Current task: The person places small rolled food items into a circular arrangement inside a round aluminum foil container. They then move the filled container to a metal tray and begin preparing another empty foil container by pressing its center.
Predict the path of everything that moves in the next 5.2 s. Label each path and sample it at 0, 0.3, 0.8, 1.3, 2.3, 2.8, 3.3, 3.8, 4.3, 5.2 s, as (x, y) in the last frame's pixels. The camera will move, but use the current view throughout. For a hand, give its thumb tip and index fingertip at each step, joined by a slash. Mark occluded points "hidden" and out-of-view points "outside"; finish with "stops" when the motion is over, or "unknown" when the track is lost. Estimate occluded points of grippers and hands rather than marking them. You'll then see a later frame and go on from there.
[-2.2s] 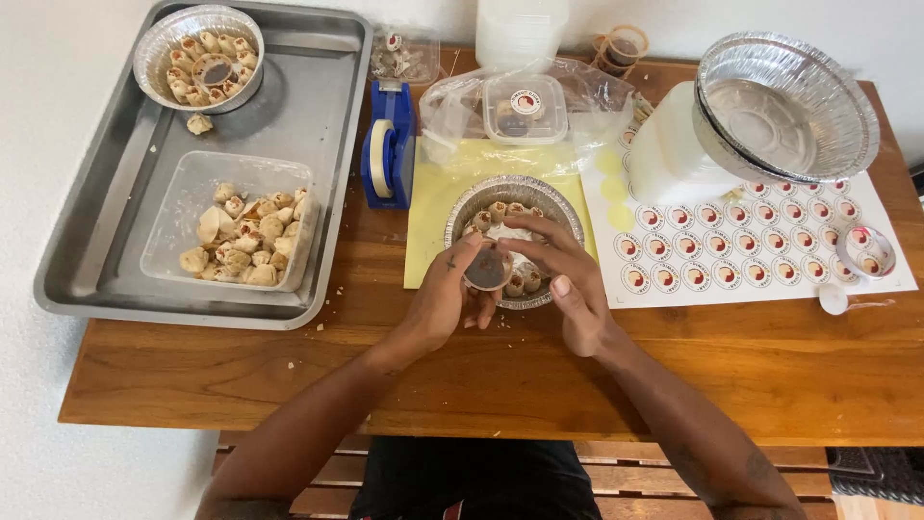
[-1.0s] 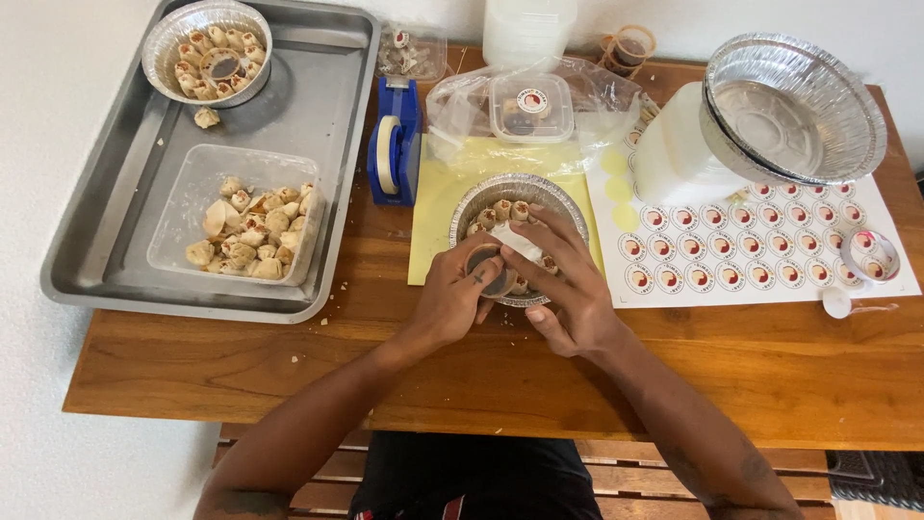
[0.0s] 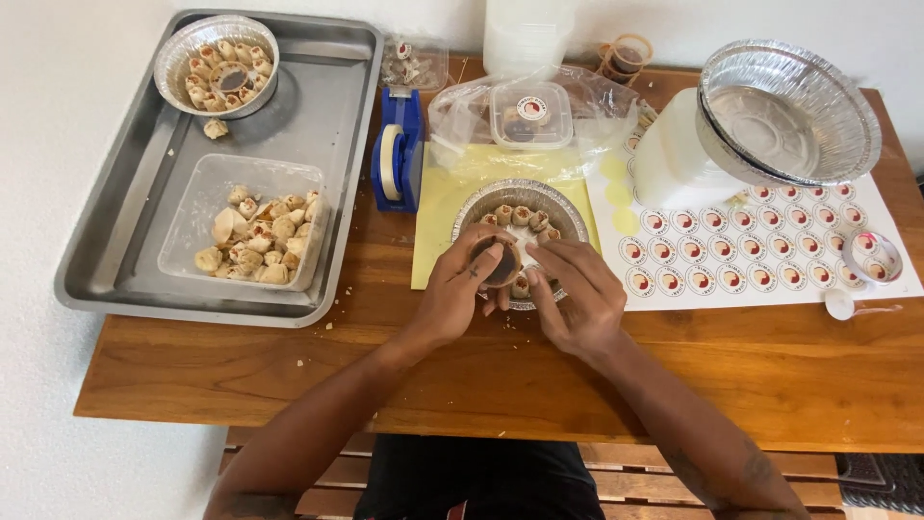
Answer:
small lidded cup of dark sauce: (498, 263) (494, 264) (489, 266) (493, 270) (500, 277) (502, 282) (496, 278) stops
left hand: (492, 246)/(513, 241) (492, 247)/(513, 244) (492, 248)/(508, 252) (495, 247)/(513, 254) (505, 260)/(508, 238) (503, 267)/(505, 245) (492, 261)/(495, 238) (491, 259)/(493, 238) (493, 259)/(497, 238) (498, 258)/(501, 233)
right hand: (531, 273)/(528, 249) (513, 276)/(518, 254) (508, 283)/(512, 263) (513, 291)/(506, 264) (532, 277)/(513, 251) (549, 253)/(509, 250) (557, 250)/(514, 249) (502, 303)/(508, 249) (495, 313)/(506, 249) (500, 304)/(510, 266)

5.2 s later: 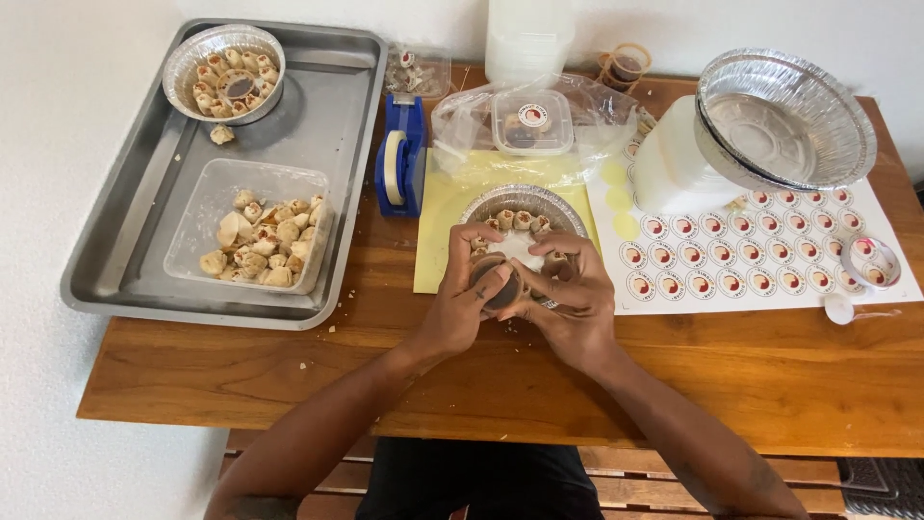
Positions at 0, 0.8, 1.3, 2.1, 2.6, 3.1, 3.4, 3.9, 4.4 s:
small lidded cup of dark sauce: (497, 285) (523, 271) (517, 277) (517, 269) (523, 263) (545, 236) (522, 257) (513, 249) (513, 253)
left hand: (501, 261)/(503, 237) (513, 263)/(515, 248) (511, 253)/(508, 249) (501, 251)/(497, 243) (503, 250)/(504, 249) (455, 228)/(480, 223) (465, 230)/(489, 227) (473, 232)/(491, 217) (454, 226)/(469, 210)
right hand: (503, 307)/(512, 269) (506, 285)/(537, 231) (513, 290)/(521, 249) (505, 288)/(529, 235) (509, 285)/(527, 231) (529, 253)/(541, 244) (510, 268)/(517, 260) (521, 263)/(511, 256) (521, 270)/(514, 264)

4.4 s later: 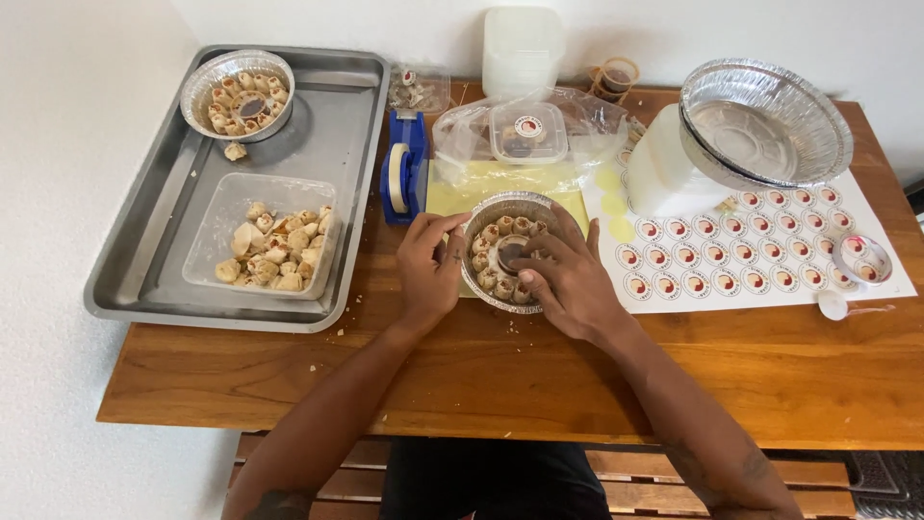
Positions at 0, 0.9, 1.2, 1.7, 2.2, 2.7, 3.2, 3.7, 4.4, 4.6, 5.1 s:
left hand: (456, 230)/(470, 215) (458, 233)/(475, 218) (458, 232)/(474, 216) (457, 232)/(475, 215) (449, 227)/(465, 207) (455, 231)/(473, 211) (462, 232)/(475, 212) (467, 230)/(478, 211) (465, 229)/(478, 210) (473, 231)/(485, 207) (477, 229)/(492, 193)
right hand: (521, 271)/(514, 268) (518, 276)/(522, 275) (514, 279)/(522, 276) (515, 281)/(522, 275) (516, 279)/(524, 273) (512, 282)/(522, 274) (514, 282)/(524, 274) (506, 292)/(517, 275) (505, 301)/(516, 271) (508, 295)/(514, 270) (507, 292)/(503, 266)

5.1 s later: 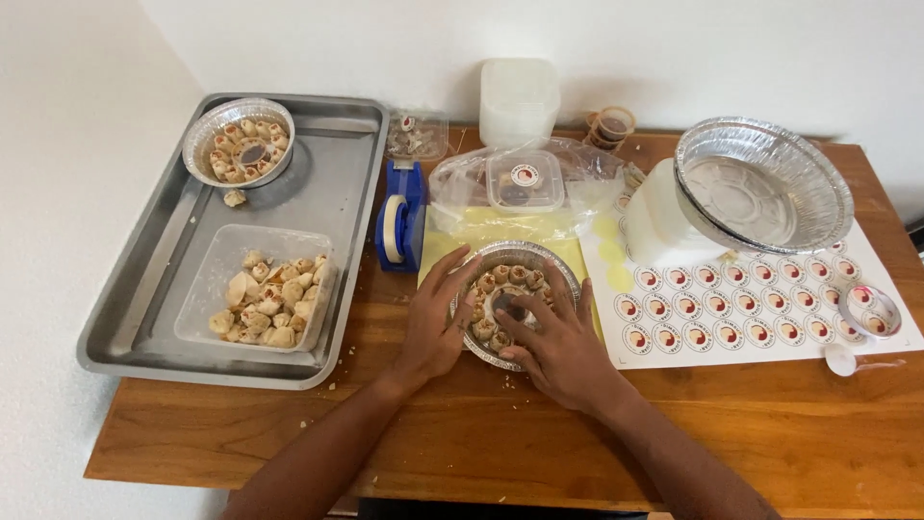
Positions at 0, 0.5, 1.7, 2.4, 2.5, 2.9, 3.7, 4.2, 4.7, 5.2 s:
left hand: (469, 288)/(484, 251) (484, 296)/(489, 251) (453, 277)/(462, 251) (448, 294)/(439, 253) (448, 295)/(444, 248) (447, 302)/(451, 255) (458, 300)/(452, 254) (500, 333)/(506, 322) (457, 282)/(471, 281) (459, 293)/(455, 261)
right hand: (500, 349)/(497, 317) (504, 345)/(505, 317) (579, 288)/(583, 282) (578, 291)/(577, 270) (576, 305)/(567, 283) (579, 298)/(570, 271) (561, 287)/(563, 269) (518, 337)/(517, 321) (537, 324)/(534, 318) (574, 280)/(575, 271)

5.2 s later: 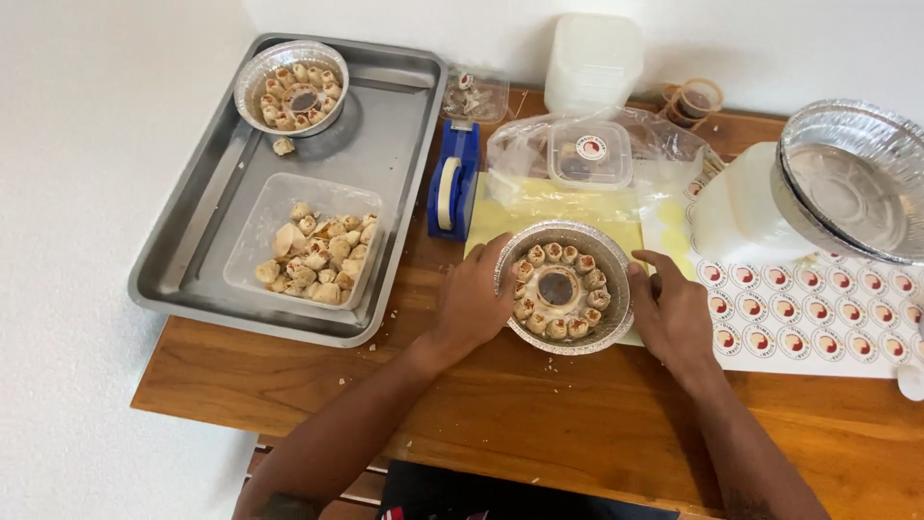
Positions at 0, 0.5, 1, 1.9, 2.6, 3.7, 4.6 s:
round foil container with a ring of rolled snacks: (564, 286) (568, 289) (502, 194) (376, 129) (374, 127) (374, 127) (380, 110)
left hand: (512, 269)/(510, 236) (505, 261)/(513, 239) (426, 177)/(434, 163) (316, 140)/(314, 130) (322, 132)/(298, 110) (300, 126)/(316, 101) (348, 155)/(321, 65)
right hand: (636, 268)/(636, 259) (636, 264)/(630, 260) (584, 151)/(574, 182) (428, 94)/(437, 97) (427, 83)/(436, 80) (593, 303)/(591, 293) (575, 318)/(571, 305)

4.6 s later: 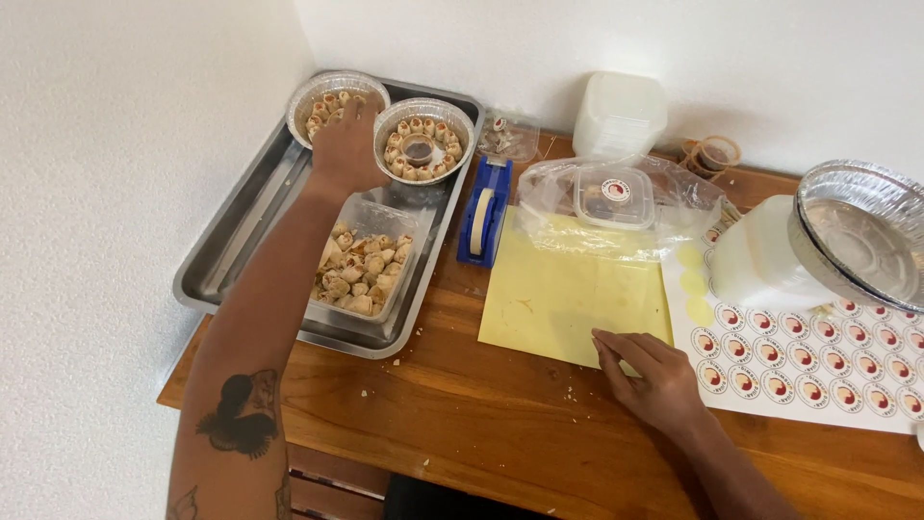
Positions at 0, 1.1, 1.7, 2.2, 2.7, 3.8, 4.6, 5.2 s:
round foil container with a ring of rolled snacks: (423, 142) (433, 129) stops
left hand: (389, 180)/(376, 99) (527, 244)/(530, 248) (558, 329)/(563, 326) (552, 327)/(566, 324) (568, 332)/(576, 329) (573, 353)/(545, 362) (569, 351)/(558, 353) (575, 347)/(562, 357)
right hand: (599, 347)/(596, 334) (588, 351)/(588, 353) (594, 350)/(587, 351) (600, 345)/(594, 343) (616, 347)/(640, 376) (465, 177)/(461, 143) (403, 98)/(382, 114) (390, 118)/(382, 130)

